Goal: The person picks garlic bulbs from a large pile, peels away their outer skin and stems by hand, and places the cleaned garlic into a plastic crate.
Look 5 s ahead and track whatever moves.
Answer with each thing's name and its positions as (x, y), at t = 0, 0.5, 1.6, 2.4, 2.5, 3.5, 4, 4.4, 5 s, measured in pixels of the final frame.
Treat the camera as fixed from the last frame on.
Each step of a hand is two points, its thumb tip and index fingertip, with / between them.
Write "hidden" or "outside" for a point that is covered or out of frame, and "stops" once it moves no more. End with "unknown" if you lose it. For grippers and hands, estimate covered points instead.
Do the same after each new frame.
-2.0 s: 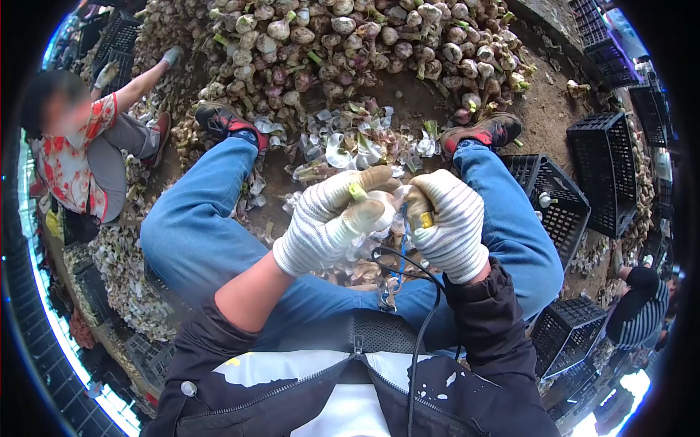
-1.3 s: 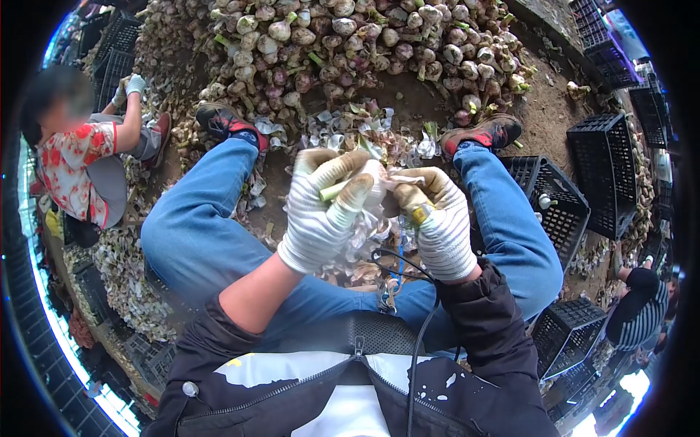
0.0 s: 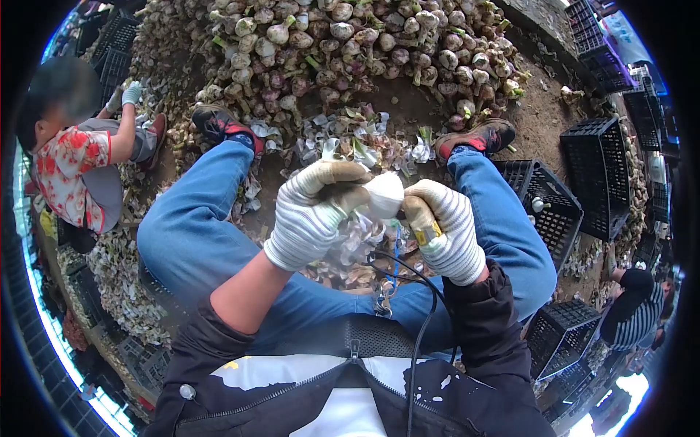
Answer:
large pink-streaked garlic bulb with long stem: hidden hidden (300, 86) (307, 105) (332, 110) (376, 194) (381, 187) (378, 164) (364, 175)
small yellow-handled knife on a cord: (424, 231) (397, 228) (416, 224) (429, 195) (440, 176) (447, 210) (437, 223) hidden hidden
left hand: (362, 197)/(359, 174) (376, 196)/(375, 181) (311, 96)/(284, 84) (312, 121)/(310, 99) (344, 141)/(341, 98) (392, 236)/(389, 155) (364, 169)/(389, 137) (400, 192)/(373, 132) (356, 148)/(355, 141)
right hand: (406, 200)/(402, 201) (378, 220)/(387, 167) (408, 220)/(408, 196) (409, 185)/(415, 152) (421, 150)/(409, 139) (427, 183)/(411, 168) (422, 193)/(405, 161) (414, 188)/(411, 173) (409, 208)/(403, 180)

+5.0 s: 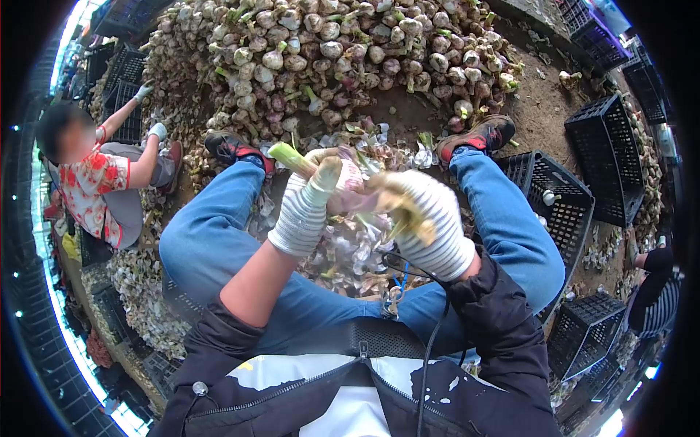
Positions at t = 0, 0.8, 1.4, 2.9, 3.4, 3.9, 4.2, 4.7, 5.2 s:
large pink-streaked garlic bulb with long stem: (342, 181) (354, 192) (341, 223) (309, 190) (343, 191) (142, 277) hidden hidden hidden
small garlic bulb with thin stem: hidden hidden hidden hidden hidden hidden hidden (318, 90) (331, 98)
small yellow-handled knife on a cord: hidden (398, 212) (416, 187) (387, 226) (377, 237) (408, 245) (444, 254) (400, 235) (413, 209)
left hand: (330, 157)/(338, 151) (344, 172)/(353, 150) (332, 228)/(348, 148) (276, 169)/(284, 120) (378, 208)/(342, 162) (145, 261)/(152, 267) (198, 290)/(208, 293) (320, 100)/(323, 87) (338, 104)/(332, 94)
right hand: (387, 207)/(375, 181) (379, 188)/(384, 178) (397, 172)/(394, 155) (371, 211)/(378, 159) (359, 226)/(355, 193) (378, 221)/(376, 204) (413, 224)/(405, 204) (394, 229)/(388, 204) (404, 199)/(403, 175)

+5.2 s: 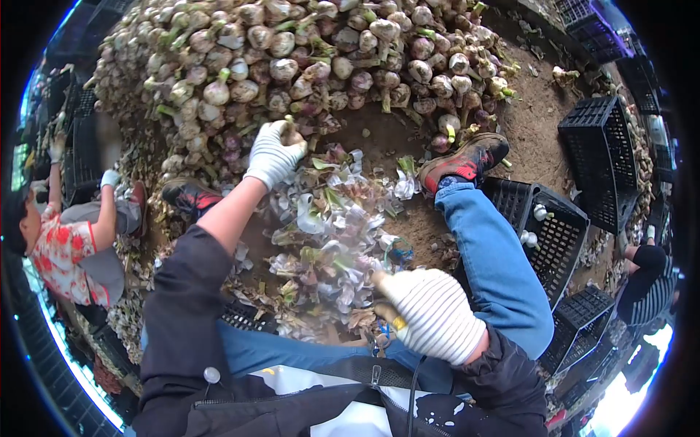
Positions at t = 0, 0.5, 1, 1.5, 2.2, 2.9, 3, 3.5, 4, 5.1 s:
small garlic bulb with thin stem: (291, 138) (325, 330) (326, 339) (328, 348) (327, 337) (340, 337) (342, 346) (328, 343) (266, 334) (323, 358)
small yellow-handled knife on a cord: (396, 321) (381, 321) (378, 336) (387, 352) (383, 348) (401, 322) (403, 330) (389, 351) hidden (377, 377)
left hand: (299, 144)/(292, 131) (337, 349)/(318, 324) (353, 358)/(330, 340) (338, 373)/(326, 330) (316, 350)/(324, 301) (349, 375)/(332, 334) (352, 383)/(340, 342) (333, 352)/(328, 322) (226, 321)/(246, 309) (311, 355)/(321, 356)
right hand: (385, 308)/(384, 279) (349, 301)/(332, 299) (346, 325)/(326, 313) (357, 338)/(340, 323) (348, 344)/(346, 320) (385, 311)/(380, 298) (380, 321)/(378, 297) (367, 337)/(376, 324) (395, 296)/(395, 285) (345, 370)/(342, 357)

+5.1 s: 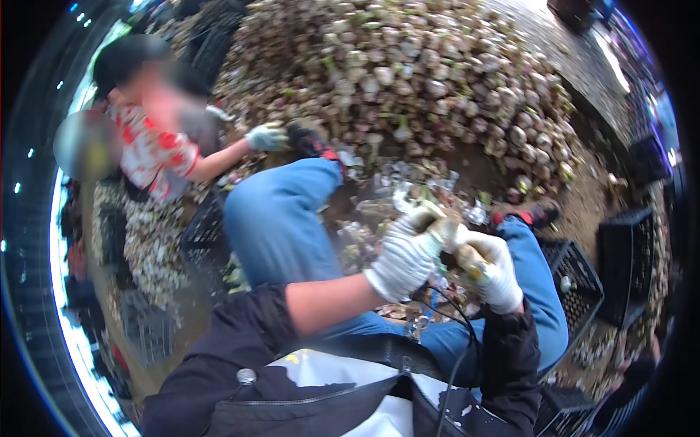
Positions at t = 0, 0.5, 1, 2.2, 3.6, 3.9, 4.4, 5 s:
small garlic bulb with thin stem: (448, 233) (224, 292) hidden hidden hidden hidden hidden hidden
large white garlic bulb with green stem: (403, 133) (403, 133) (403, 133) (403, 133) (437, 125) (501, 139) (485, 160) (491, 164)
small yellow-handled knife on a cord: (475, 269) hidden hidden hidden (535, 178) (539, 166) (539, 176) (545, 175)
left hand: (450, 217)/(452, 225) (218, 296)/(218, 273) (181, 220)/(182, 213) (391, 313)/(389, 323) (429, 123)/(429, 119) (486, 139)/(500, 109) (496, 173)/(497, 119) (517, 184)/(502, 126)
right hand: (459, 249)/(449, 251) (448, 267)/(424, 264) (456, 247)/(448, 240) (458, 202)/(456, 204) (519, 171)/(516, 143) (520, 152)/(512, 106) (526, 140)/(504, 129) (531, 153)/(518, 138)

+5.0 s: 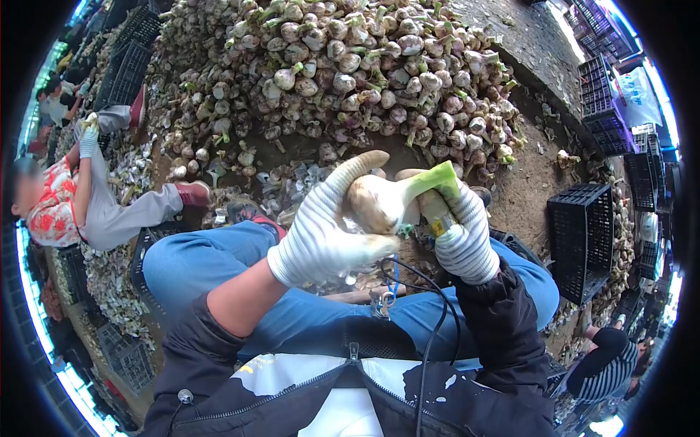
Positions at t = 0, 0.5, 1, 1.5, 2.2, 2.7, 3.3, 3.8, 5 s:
large white garlic bulb with green stem: (376, 203) (376, 181) (362, 178) (342, 191) (380, 184) (349, 189) (355, 209) (370, 213) (349, 183)
small yellow-handled knife on a cord: (439, 225) (434, 216) (446, 212) (457, 208) (452, 206) (479, 185) (427, 246) (440, 241) (398, 259)
left hand: (392, 246)/(383, 162) (371, 185)/(383, 156) (383, 189)/(361, 143) (323, 171)/(362, 149) (364, 163)/(372, 149) (319, 175)/(344, 130) (323, 205)/(340, 133) (335, 213)/(356, 140) (325, 172)/(335, 137)
right hand: (418, 199)/(404, 177) (415, 192)/(407, 175) (405, 223)/(397, 195) (446, 178)/(441, 162) (445, 171)/(426, 162) (480, 155)/(460, 144) (389, 224)/(375, 217) (403, 217)/(385, 210) (380, 248)/(374, 223)

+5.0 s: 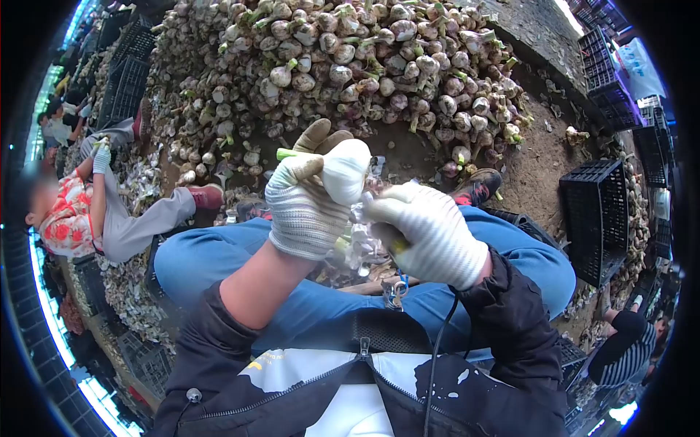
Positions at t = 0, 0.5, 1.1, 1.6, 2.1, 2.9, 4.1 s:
large white garlic bulb with green stem: (346, 170) (396, 190) (541, 337) (479, 376) (188, 329) hidden hidden
small yellow-handled knife on a cord: (398, 245) (486, 317) (522, 347) hidden hidden hidden hidden
left hand: (314, 161)/(324, 125) (378, 180)/(385, 146) (376, 163)/(382, 154) (470, 387)/(487, 304) (183, 323)/(182, 325) (184, 287)/(182, 284) (176, 101)/(178, 88)
right hand: (379, 235)/(369, 209) (399, 236)/(410, 166) (529, 332)/(553, 326) (452, 403)/(535, 389) (544, 271)/(552, 269) (529, 302)/(538, 295) (574, 209)/(589, 197)

